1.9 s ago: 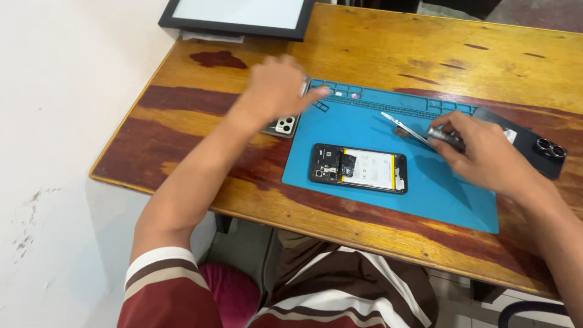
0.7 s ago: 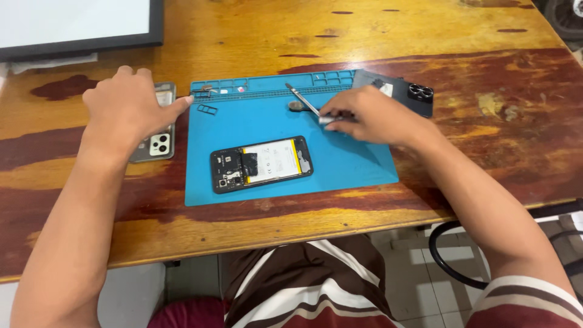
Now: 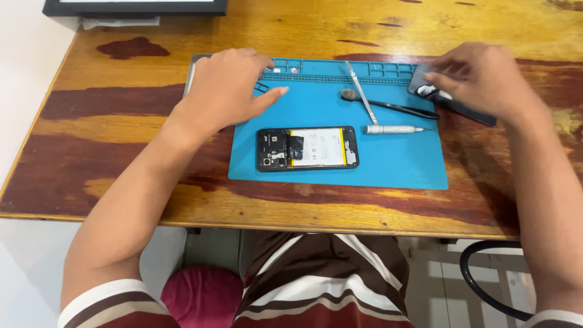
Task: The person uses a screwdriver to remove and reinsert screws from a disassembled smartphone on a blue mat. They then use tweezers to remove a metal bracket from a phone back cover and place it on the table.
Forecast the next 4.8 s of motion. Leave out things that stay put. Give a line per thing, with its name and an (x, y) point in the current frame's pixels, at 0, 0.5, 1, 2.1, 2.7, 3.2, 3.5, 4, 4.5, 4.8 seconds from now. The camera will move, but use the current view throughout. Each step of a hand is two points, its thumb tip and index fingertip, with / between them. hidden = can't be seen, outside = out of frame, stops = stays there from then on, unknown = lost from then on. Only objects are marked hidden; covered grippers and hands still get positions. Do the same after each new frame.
dark phone back cover: (451, 96) (467, 91) (421, 66) (288, 80) (310, 120) (308, 128) (304, 128) stops
black cleaning brush: (390, 105) (390, 105) (390, 105) (399, 106) (388, 100) (360, 122) (391, 92) (386, 93) (368, 99) (402, 95)
left hand: (282, 93)/(267, 68) (284, 92)/(269, 67) (302, 78)/(298, 93) (248, 32)/(319, 64) (301, 71)/(336, 84) (309, 85)/(333, 84) (310, 88)/(333, 84) (307, 82)/(345, 110) (305, 79)/(343, 109) (303, 79)/(340, 106)
right hand: (425, 85)/(437, 64) (460, 82)/(480, 70) (433, 70)/(443, 73) (423, 106)/(421, 104) (399, 104)/(404, 111) (371, 124)/(381, 124) (394, 96)/(406, 94) (394, 102)/(408, 95) (378, 104)/(394, 115) (400, 92)/(422, 110)

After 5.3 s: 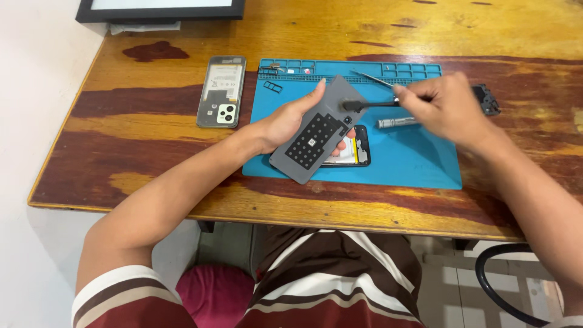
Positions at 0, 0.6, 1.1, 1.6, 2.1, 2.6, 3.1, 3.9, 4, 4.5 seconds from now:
dark phone back cover: (319, 130) (319, 137) (319, 134) (319, 134) (322, 136) (327, 139) (325, 132) (301, 93) (300, 92) (287, 90)
black cleaning brush: (390, 104) (397, 109) (379, 114) (392, 111) (368, 122) (372, 112) (366, 115) (376, 103) (370, 113) (364, 108)
left hand: (320, 80)/(355, 117) (325, 87)/(355, 117) (325, 85)/(356, 122) (326, 86)/(354, 127) (326, 86)/(365, 108) (328, 87)/(362, 123) (320, 80)/(361, 117) (275, 48)/(328, 57) (269, 46)/(326, 56) (264, 45)/(314, 58)
right hand: (402, 92)/(415, 112) (415, 89)/(427, 102) (396, 95)/(409, 112) (410, 92)/(422, 103) (385, 105)/(402, 124) (385, 92)/(403, 117) (385, 92)/(399, 120) (390, 83)/(403, 118) (385, 92)/(397, 125) (374, 90)/(387, 118)

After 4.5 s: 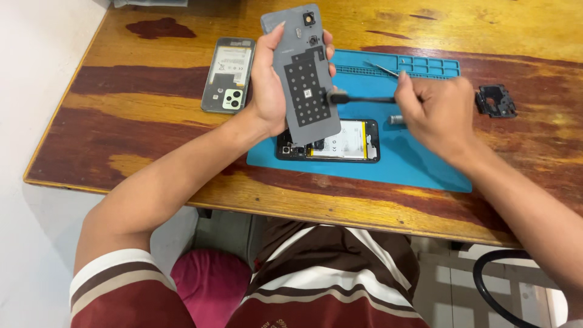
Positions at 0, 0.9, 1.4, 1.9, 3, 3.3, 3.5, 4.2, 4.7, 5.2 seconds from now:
dark phone back cover: (302, 76) (301, 74) (301, 68) (323, 108) (322, 110) stops
black cleaning brush: (380, 99) (379, 101) (377, 126) (385, 75) (374, 95) (365, 136) (368, 116) (365, 138) (372, 132) (350, 146)
left hand: (281, 25)/(333, 43) (278, 18)/(327, 37) (303, 26)/(306, 38) (312, 40)/(360, 45) (333, 58)/(357, 60) (327, 55)/(355, 57) (322, 53)/(356, 58) (315, 47)/(354, 56) (299, 41)/(356, 58) (296, 43)/(357, 57)
right hand: (392, 80)/(403, 111) (397, 79)/(404, 113) (388, 100)/(402, 121) (392, 82)/(409, 107) (389, 83)/(401, 108) (382, 116)/(403, 133) (383, 101)/(401, 122) (376, 117)/(396, 128) (385, 112)/(396, 123) (362, 124)/(380, 134)

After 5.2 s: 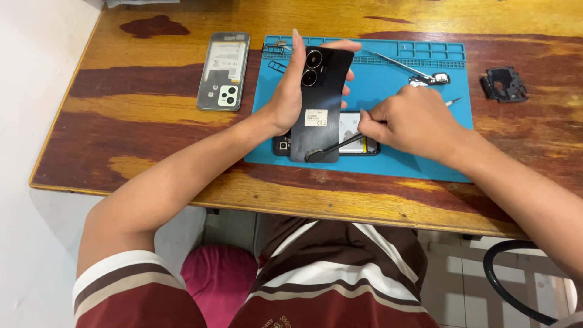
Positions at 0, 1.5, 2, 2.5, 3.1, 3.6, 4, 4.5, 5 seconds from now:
dark phone back cover: (320, 105) (320, 106) (318, 102) (325, 108) (327, 114) (333, 119) stops
black cleaning brush: (353, 139) (357, 109) (356, 103) (353, 117) (367, 103) (378, 80) (377, 83) (379, 85) (383, 81)
left hand: (291, 35)/(357, 45) (287, 37)/(357, 48) (283, 29)/(357, 45) (281, 35)/(359, 44) (291, 40)/(366, 52) (290, 41)/(377, 60) (302, 47)/(383, 67) stops
right hand: (365, 116)/(385, 125) (368, 90)/(387, 105) (366, 88)/(384, 110) (367, 92)/(386, 110) (384, 75)/(400, 99) (403, 53)/(419, 84) (398, 57)/(415, 93) (400, 61)/(415, 95) (408, 58)/(418, 89)

